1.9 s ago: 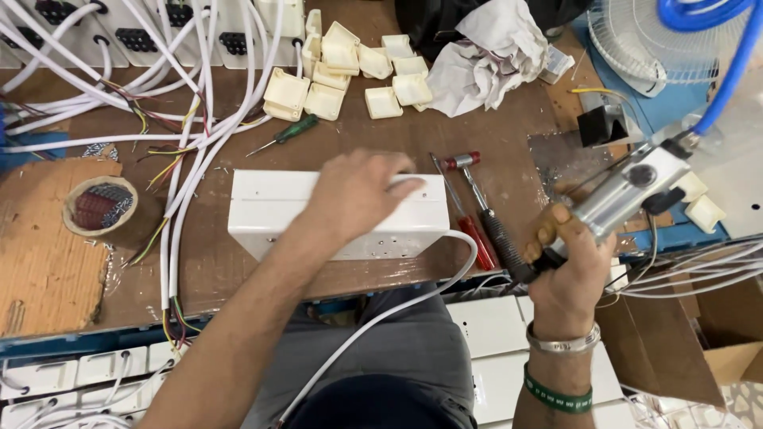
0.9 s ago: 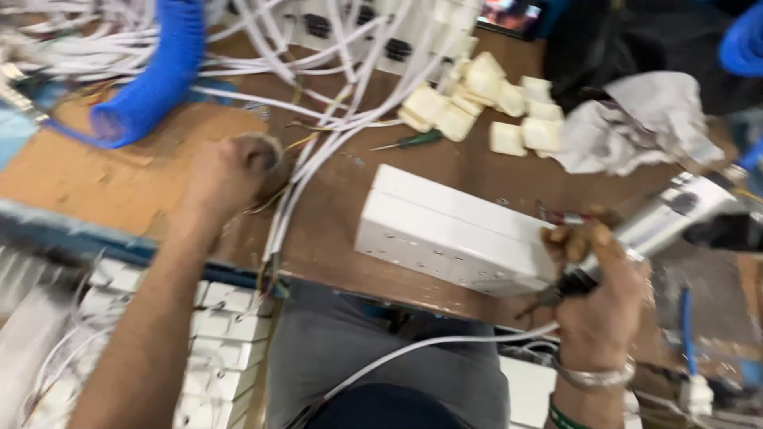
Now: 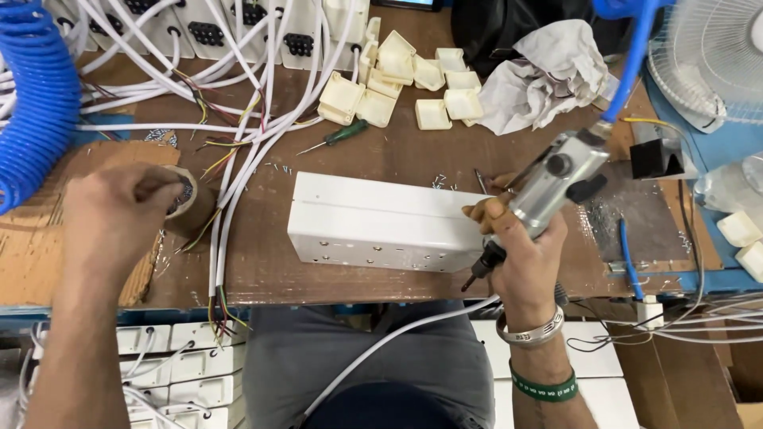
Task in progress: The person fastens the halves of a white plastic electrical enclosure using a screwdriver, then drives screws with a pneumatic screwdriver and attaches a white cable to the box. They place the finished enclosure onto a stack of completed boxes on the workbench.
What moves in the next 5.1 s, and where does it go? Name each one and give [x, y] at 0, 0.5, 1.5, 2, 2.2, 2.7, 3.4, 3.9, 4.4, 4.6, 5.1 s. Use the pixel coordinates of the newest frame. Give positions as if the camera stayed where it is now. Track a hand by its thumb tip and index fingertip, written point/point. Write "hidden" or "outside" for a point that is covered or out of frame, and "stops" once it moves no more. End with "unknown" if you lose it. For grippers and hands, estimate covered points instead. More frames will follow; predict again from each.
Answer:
white plastic enclosure with cable: [392, 223] [392, 223] [392, 223] [392, 223] [392, 223] [392, 223] [392, 223] [392, 223] [392, 223] [392, 223] [391, 208]
silver pneumatic screwdriver: [545, 193] [572, 233] [556, 243] [558, 236] [557, 240] [542, 252] [485, 207] [407, 90] [431, 33] [448, 10] [422, 23]
small metal screw: hidden hidden hidden [399, 300] [397, 304] [393, 308] [361, 297] [332, 205] [325, 197] [306, 180] [296, 162]
left hand: [172, 194]/[171, 182] [389, 315]/[397, 303] [390, 320]/[392, 308] [385, 313]/[393, 305] [385, 311]/[394, 310] [380, 304]/[383, 325] [359, 308]/[352, 275] [333, 216]/[302, 162] [323, 211]/[298, 156] [280, 182]/[287, 150] [286, 170]/[305, 163]
right hand: [493, 210]/[501, 186] [514, 239]/[506, 227] [498, 243]/[497, 224] [510, 231]/[508, 198] [503, 240]/[503, 203] [480, 255]/[485, 211] [417, 228]/[422, 180] [343, 133]/[336, 76] [357, 76]/[350, 26] [380, 34]/[373, 1] [368, 42]/outside

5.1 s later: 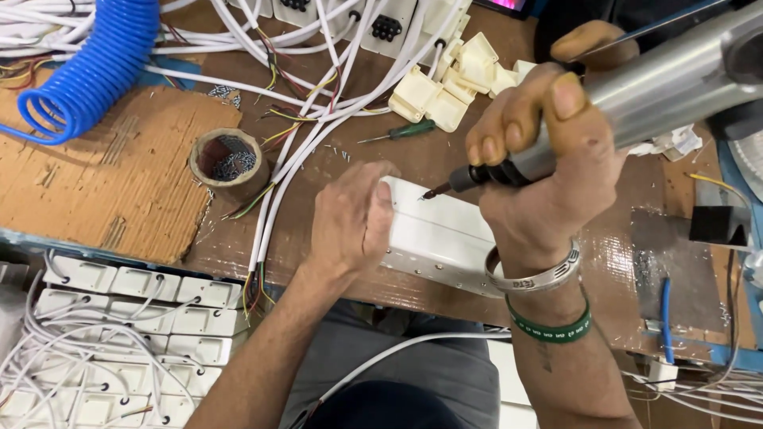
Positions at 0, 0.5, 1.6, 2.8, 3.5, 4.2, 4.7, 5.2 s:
silver pneumatic screwdriver: [650, 95] [548, 81] [484, 74] [487, 87] [495, 89] [496, 82] [492, 90] [497, 84]
small metal screw: [421, 199] [389, 185] hidden hidden [404, 191] stops
left hand: [385, 188]/[396, 177] [378, 178]/[395, 168] [430, 262]/[403, 171] [444, 255]/[405, 184] [442, 253]/[411, 175] [397, 252]/[399, 170] [397, 245]/[400, 182] [392, 244]/[401, 180]
right hand: [563, 95]/[574, 43] [460, 96]/[475, 48] [397, 117]/[415, 64] [392, 132]/[411, 78] [398, 134]/[424, 78] [402, 128]/[429, 69] [397, 135]/[413, 86] [398, 132]/[419, 77]

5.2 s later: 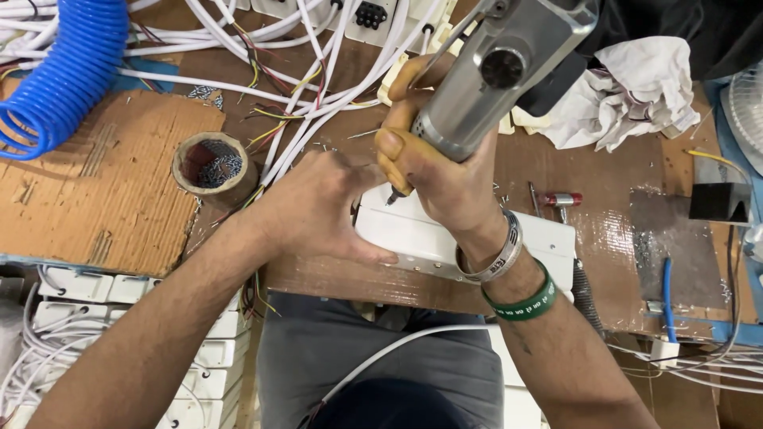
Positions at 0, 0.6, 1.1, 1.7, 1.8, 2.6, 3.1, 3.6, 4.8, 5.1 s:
silver pneumatic screwdriver: [479, 89] [482, 92] [472, 93] [464, 94] [463, 93] [463, 91] [470, 89] [469, 95] [460, 96] [459, 94]

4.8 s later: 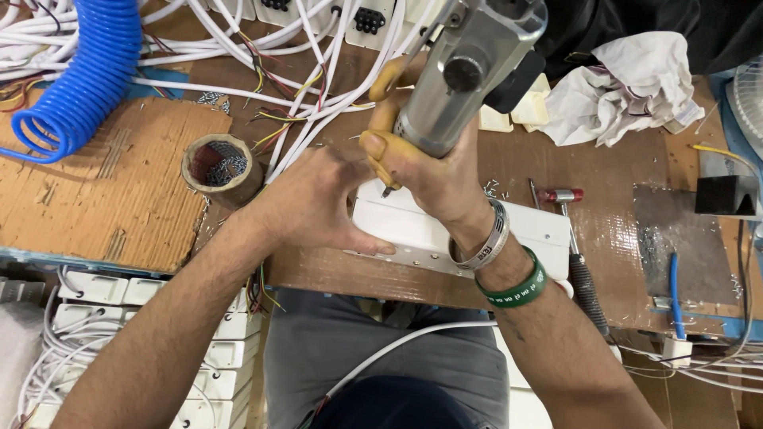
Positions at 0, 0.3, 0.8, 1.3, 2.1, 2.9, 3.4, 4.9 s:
silver pneumatic screwdriver: [449, 91] [448, 89] [449, 87] [456, 79] [460, 82] [445, 81] [437, 97] [427, 99]
left hand: [382, 243]/[389, 179] [381, 242]/[386, 179] [383, 240]/[383, 180] [403, 252]/[387, 164] [404, 254]/[391, 168] [404, 251]/[395, 159] [401, 247]/[390, 158] [400, 244]/[385, 159]
right hand: [366, 144]/[382, 83] [366, 142]/[384, 83] [368, 144]/[382, 81] [391, 141]/[370, 102] [385, 146]/[388, 117] [379, 147]/[385, 124] [369, 151]/[383, 124] [366, 152]/[375, 125]

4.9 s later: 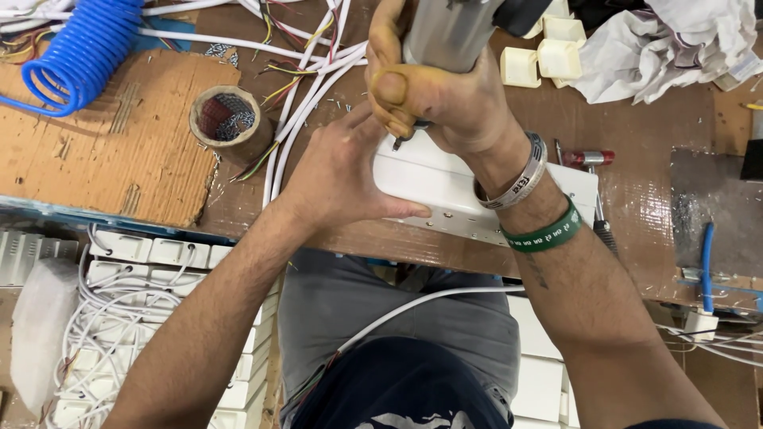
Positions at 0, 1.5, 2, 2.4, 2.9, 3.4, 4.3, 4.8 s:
silver pneumatic screwdriver: [448, 31] [440, 30] [430, 23] [433, 28] [431, 26] [434, 23] [431, 24] [426, 26]
left hand: [418, 206]/[403, 113] [417, 205]/[401, 116] [449, 170]/[412, 111] [438, 156]/[408, 117] [431, 152]/[407, 115] [424, 151]/[407, 122] stops
right hand: [378, 95]/[390, 65] [369, 100]/[378, 53] [361, 84]/[361, 40] [365, 95]/[364, 35] [368, 97]/[374, 50] [365, 94]/[377, 54] [363, 98]/[370, 51] [362, 100]/[360, 29]

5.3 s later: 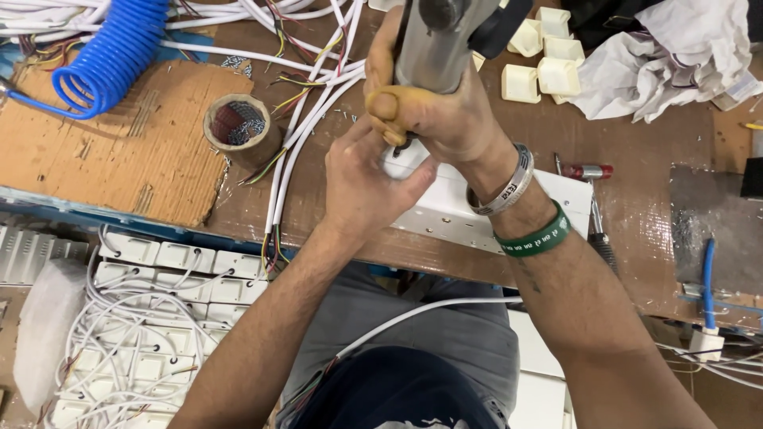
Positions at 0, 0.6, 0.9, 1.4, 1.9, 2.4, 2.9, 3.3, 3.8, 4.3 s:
right hand: [375, 114]/[380, 71] [372, 116]/[375, 63] [370, 115]/[373, 68] [371, 111]/[371, 54] [373, 115]/[381, 74] [372, 114]/[375, 64] [372, 113]/[376, 59] [372, 111]/[370, 48] [372, 114]/[376, 63] [376, 114]/[379, 62]

